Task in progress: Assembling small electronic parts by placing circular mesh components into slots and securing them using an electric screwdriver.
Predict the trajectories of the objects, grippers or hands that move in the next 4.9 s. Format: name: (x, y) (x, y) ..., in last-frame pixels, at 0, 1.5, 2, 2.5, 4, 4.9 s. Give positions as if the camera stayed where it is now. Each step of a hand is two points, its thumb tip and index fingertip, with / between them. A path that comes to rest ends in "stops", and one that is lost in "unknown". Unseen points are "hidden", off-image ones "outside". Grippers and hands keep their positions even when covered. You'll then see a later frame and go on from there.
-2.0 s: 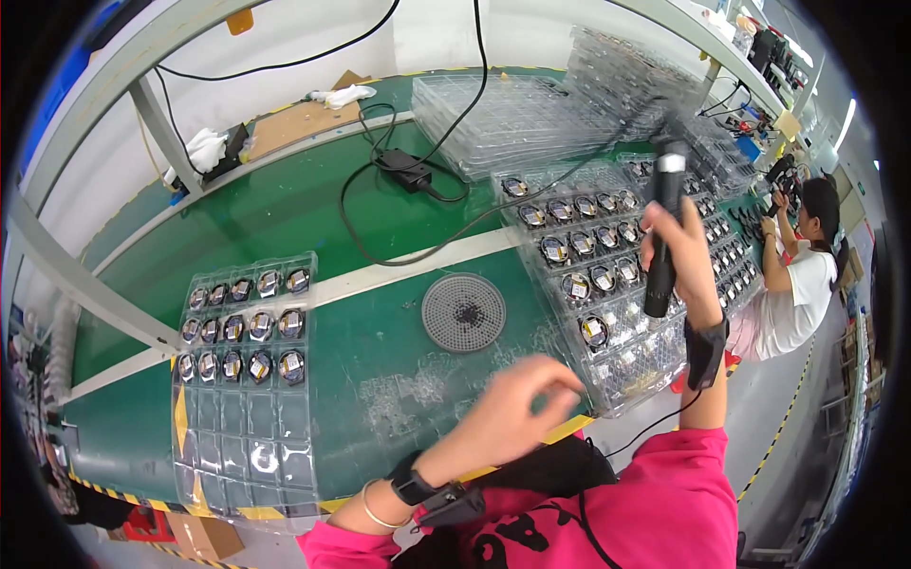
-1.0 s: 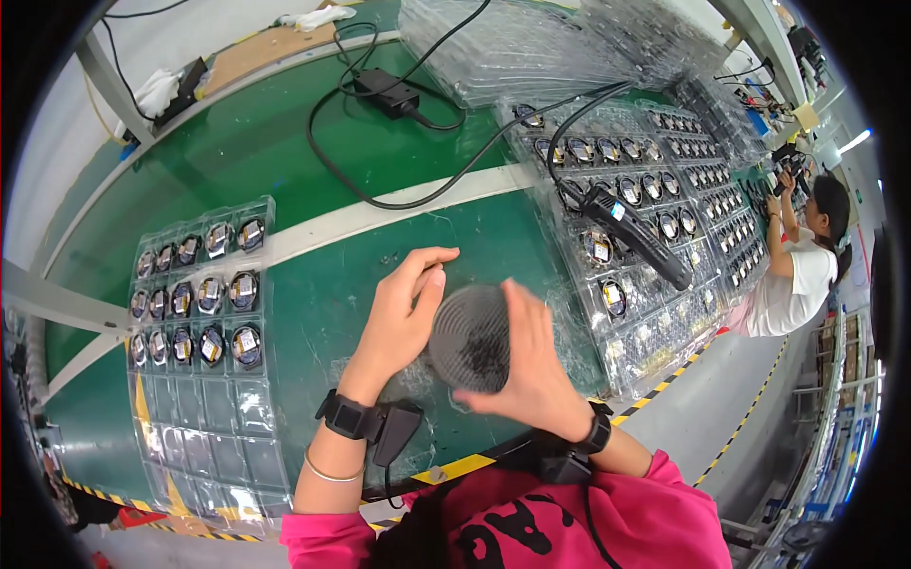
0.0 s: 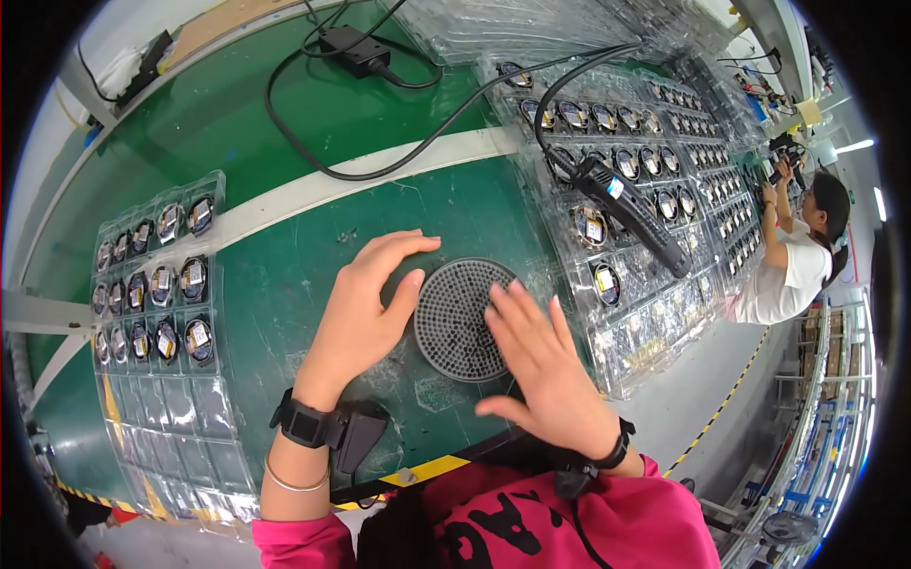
round gray perforated screw tray: (471, 320) (471, 347) (469, 347) stops
left hand: (411, 268)/(433, 244) (444, 287)/(473, 278) (447, 284)/(472, 277) (444, 283)/(465, 277) (440, 269)/(458, 265) (437, 269)/(455, 265)
right hand: (479, 408)/(501, 300) (483, 472)/(451, 378) (468, 472)/(434, 377) (460, 470)/(427, 371) (474, 439)/(459, 344) (447, 450)/(433, 361)

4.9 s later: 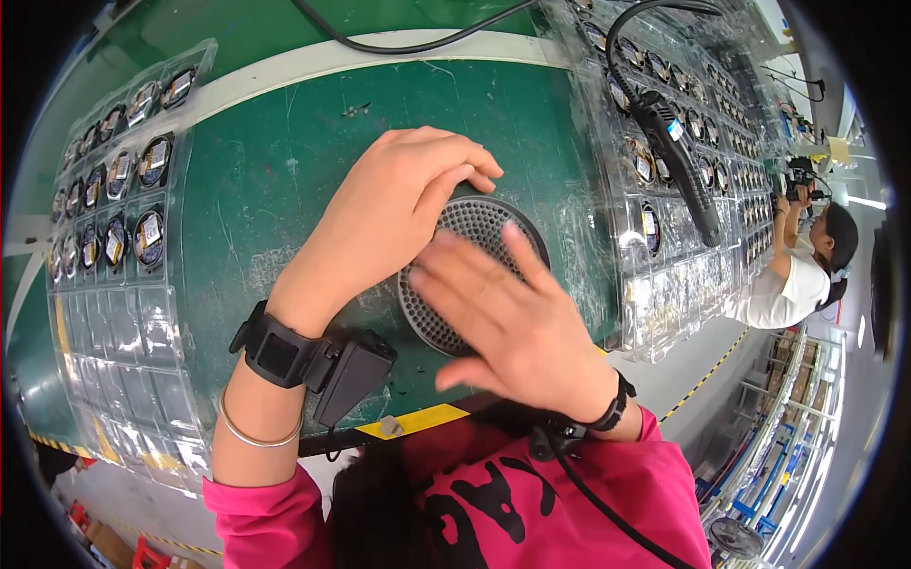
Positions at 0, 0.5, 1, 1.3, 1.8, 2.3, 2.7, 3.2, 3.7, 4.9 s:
round gray perforated screw tray: (474, 275) (465, 279) (467, 303) (499, 285) (525, 276) (533, 277) (543, 286) stops
clear plastic compartment tray: (125, 273) (125, 273) (114, 281) (113, 287) (178, 230) (212, 115) stops
bunch of round black watch cases: hidden hidden hidden hidden (158, 203) (213, 128) (217, 126) (217, 126) (275, 145) (229, 156)
bunch of round black watch cases: hidden hidden hidden hidden (295, 62) (369, 8) (358, 13) (405, 118) (386, 116) (373, 44)
pair of round black watch cases: hidden hidden hidden hidden (132, 145) (210, 25) stops
bunch of round black watch cases: hidden hidden hidden hidden (203, 118) (277, 23) (270, 25) stops
left hand: (464, 168)/(484, 169) (460, 168)/(479, 170) (198, 180)/(170, 133) (207, 207)/(183, 145) (313, 336)/(347, 261) (275, 241)/(344, 180) (270, 222)/(327, 177) (294, 173)/(332, 154) (245, 179)/(284, 139) (212, 212)/(241, 147)
right hand: (443, 398)/(439, 283) (457, 369)/(498, 233) (449, 390)/(535, 234) (470, 365)/(562, 233) (490, 332)/(572, 234) (518, 335)/(516, 223) (417, 147)/(371, 128) (423, 110)/(375, 106) (438, 134)/(379, 134) (374, 65)/(364, 16)

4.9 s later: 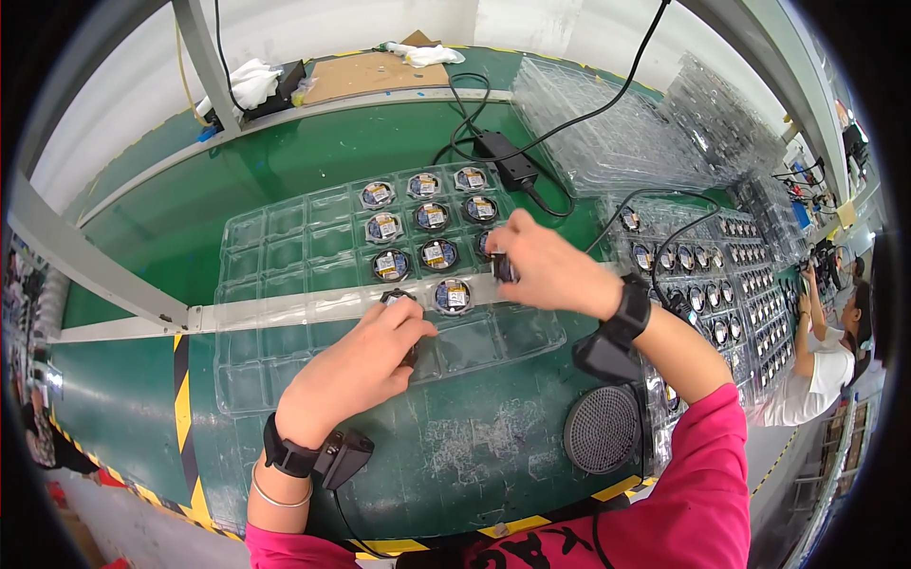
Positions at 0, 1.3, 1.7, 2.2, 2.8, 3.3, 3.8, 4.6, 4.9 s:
bunch of round black watch cases: (406, 330) (400, 264) (395, 262) (402, 304) (352, 464) (394, 454) stops
bunch of round black watch cases: (503, 265) (475, 170) (475, 173) (479, 170) (488, 205) (486, 398) (486, 401) (493, 400) (517, 403)
bunch of round black watch cases: (434, 236) (434, 236) (434, 236) (434, 236) (434, 236) (434, 236) (434, 236) (434, 236) (447, 275)
left hand: (399, 369)/(430, 334) (406, 300)/(420, 262) (401, 279)/(405, 240) (444, 336)/(432, 279) (370, 472)/(353, 434) (311, 457)/(296, 430) (396, 426)/(412, 400) (346, 433)/(336, 399) (401, 306)/(399, 276)
right hand: (504, 283)/(498, 243) (466, 194)/(471, 162) (471, 196)/(477, 163) (470, 173)/(474, 168) (470, 236)/(456, 198) (500, 402)/(481, 375) (529, 409)/(510, 387) (489, 400)/(475, 383) (457, 303)/(443, 288)

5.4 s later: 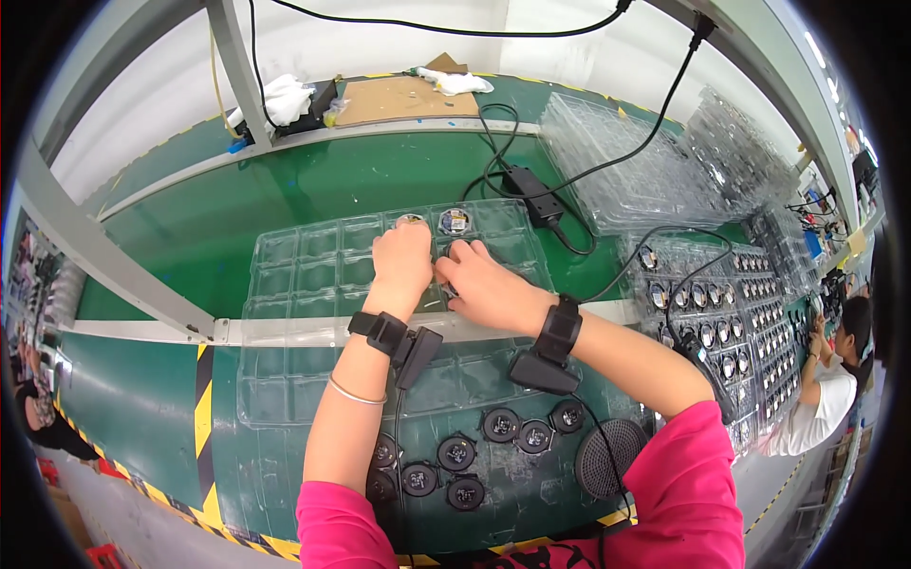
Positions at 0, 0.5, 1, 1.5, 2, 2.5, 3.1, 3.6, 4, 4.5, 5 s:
pair of round black watch cases: (413, 239) (407, 223) (408, 219) (473, 488) (467, 496) (472, 504) (472, 504) (472, 504) (472, 504) (472, 504) hidden
bunch of round black watch cases: (454, 270) (447, 235) (440, 218) (495, 249) (532, 476) (532, 478) (534, 480) (540, 471) (547, 464) (550, 475) (554, 471)
left hand: (421, 256)/(415, 240) (419, 236)/(407, 212) (414, 228)/(410, 208) (514, 515)/(526, 503) (483, 551)/(502, 529) (416, 276)/(421, 273) (483, 330)/(486, 325) (550, 453)/(558, 450) (528, 429)/(536, 410) (548, 443)/(558, 434) (570, 489)/(583, 471)
right hand: (463, 299)/(447, 281) (450, 260)/(440, 241) (443, 230)/(438, 213) (477, 249)/(468, 234) (548, 473)/(535, 459) (543, 496)/(536, 473) (539, 502)/(535, 478) (547, 492)/(550, 477) (536, 494)/(543, 464) (528, 503)/(548, 460) (659, 465)/(610, 466)

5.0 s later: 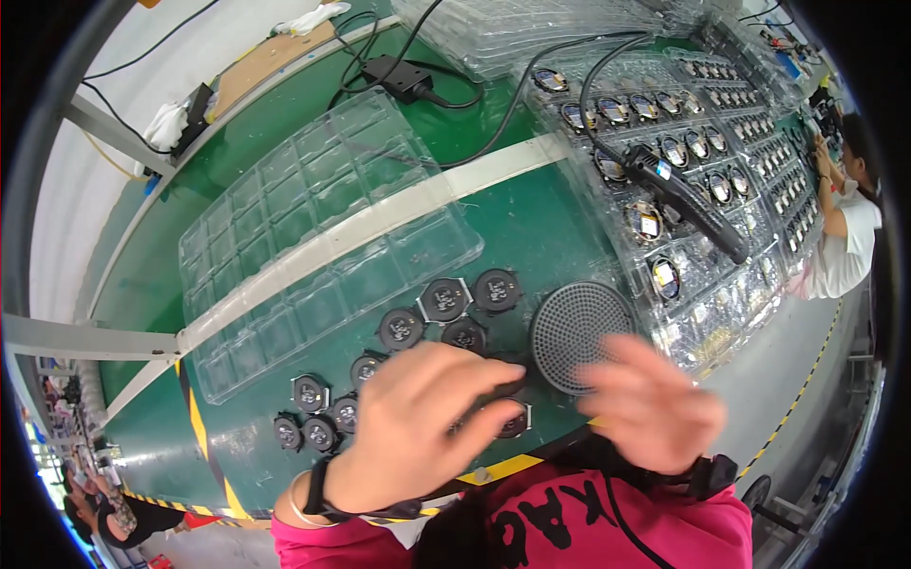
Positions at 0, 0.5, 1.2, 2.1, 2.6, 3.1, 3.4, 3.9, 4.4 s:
black electric screwdriver: (688, 202) (688, 202) (688, 202) (688, 202) (688, 202) (683, 192) (701, 231) (701, 231) (678, 203)
left hand: (505, 403)/(511, 378) (507, 395)/(522, 337) (440, 433)/(438, 372) (438, 498)/(440, 493) (413, 423)/(416, 417) (386, 446)/(391, 435) (373, 509)/(385, 492) (466, 510)/(494, 493) (542, 390)/(547, 382)
right hand: (640, 350)/(573, 360) (534, 436)/(525, 427) (541, 437)/(533, 428) (544, 430)/(528, 420) (598, 406)/(596, 309) (709, 223)/(704, 177) outside (744, 483)/(762, 467) (669, 219)/(659, 155)

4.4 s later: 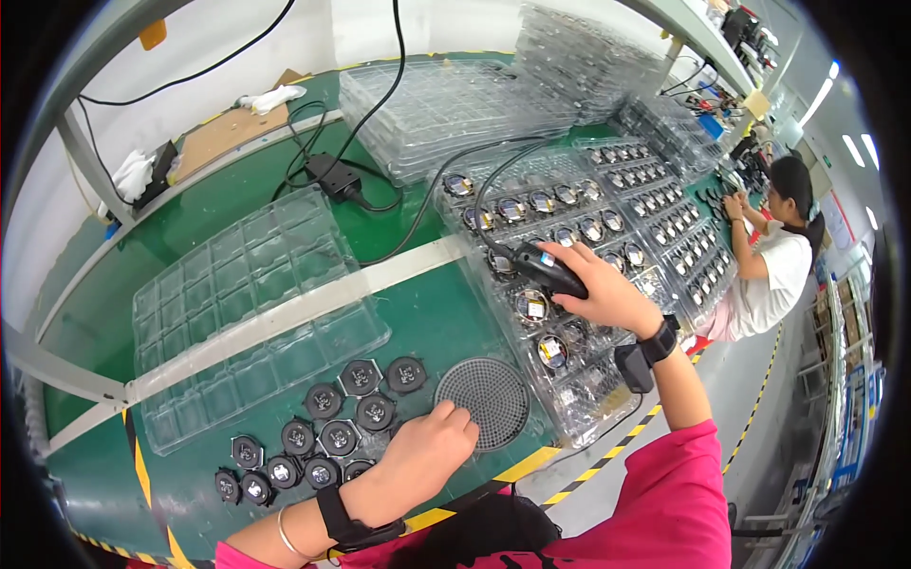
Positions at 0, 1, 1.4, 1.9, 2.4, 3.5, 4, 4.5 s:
black electric screwdriver: (569, 282) (535, 357) (523, 363) (465, 336) (514, 334) (503, 324) (521, 335) (563, 366)
left hand: (454, 451)/(456, 444) (420, 463)/(433, 437) (423, 460)/(440, 436) (422, 456)/(436, 428) (423, 456)/(436, 429) unknown
right hand: (561, 296)/(551, 242) (635, 404)/(586, 266) (619, 419)/(577, 262) (458, 406)/(498, 253) (513, 337)/(536, 246) (516, 325)/(510, 283) (572, 322)/(533, 239) (622, 334)/(601, 245)

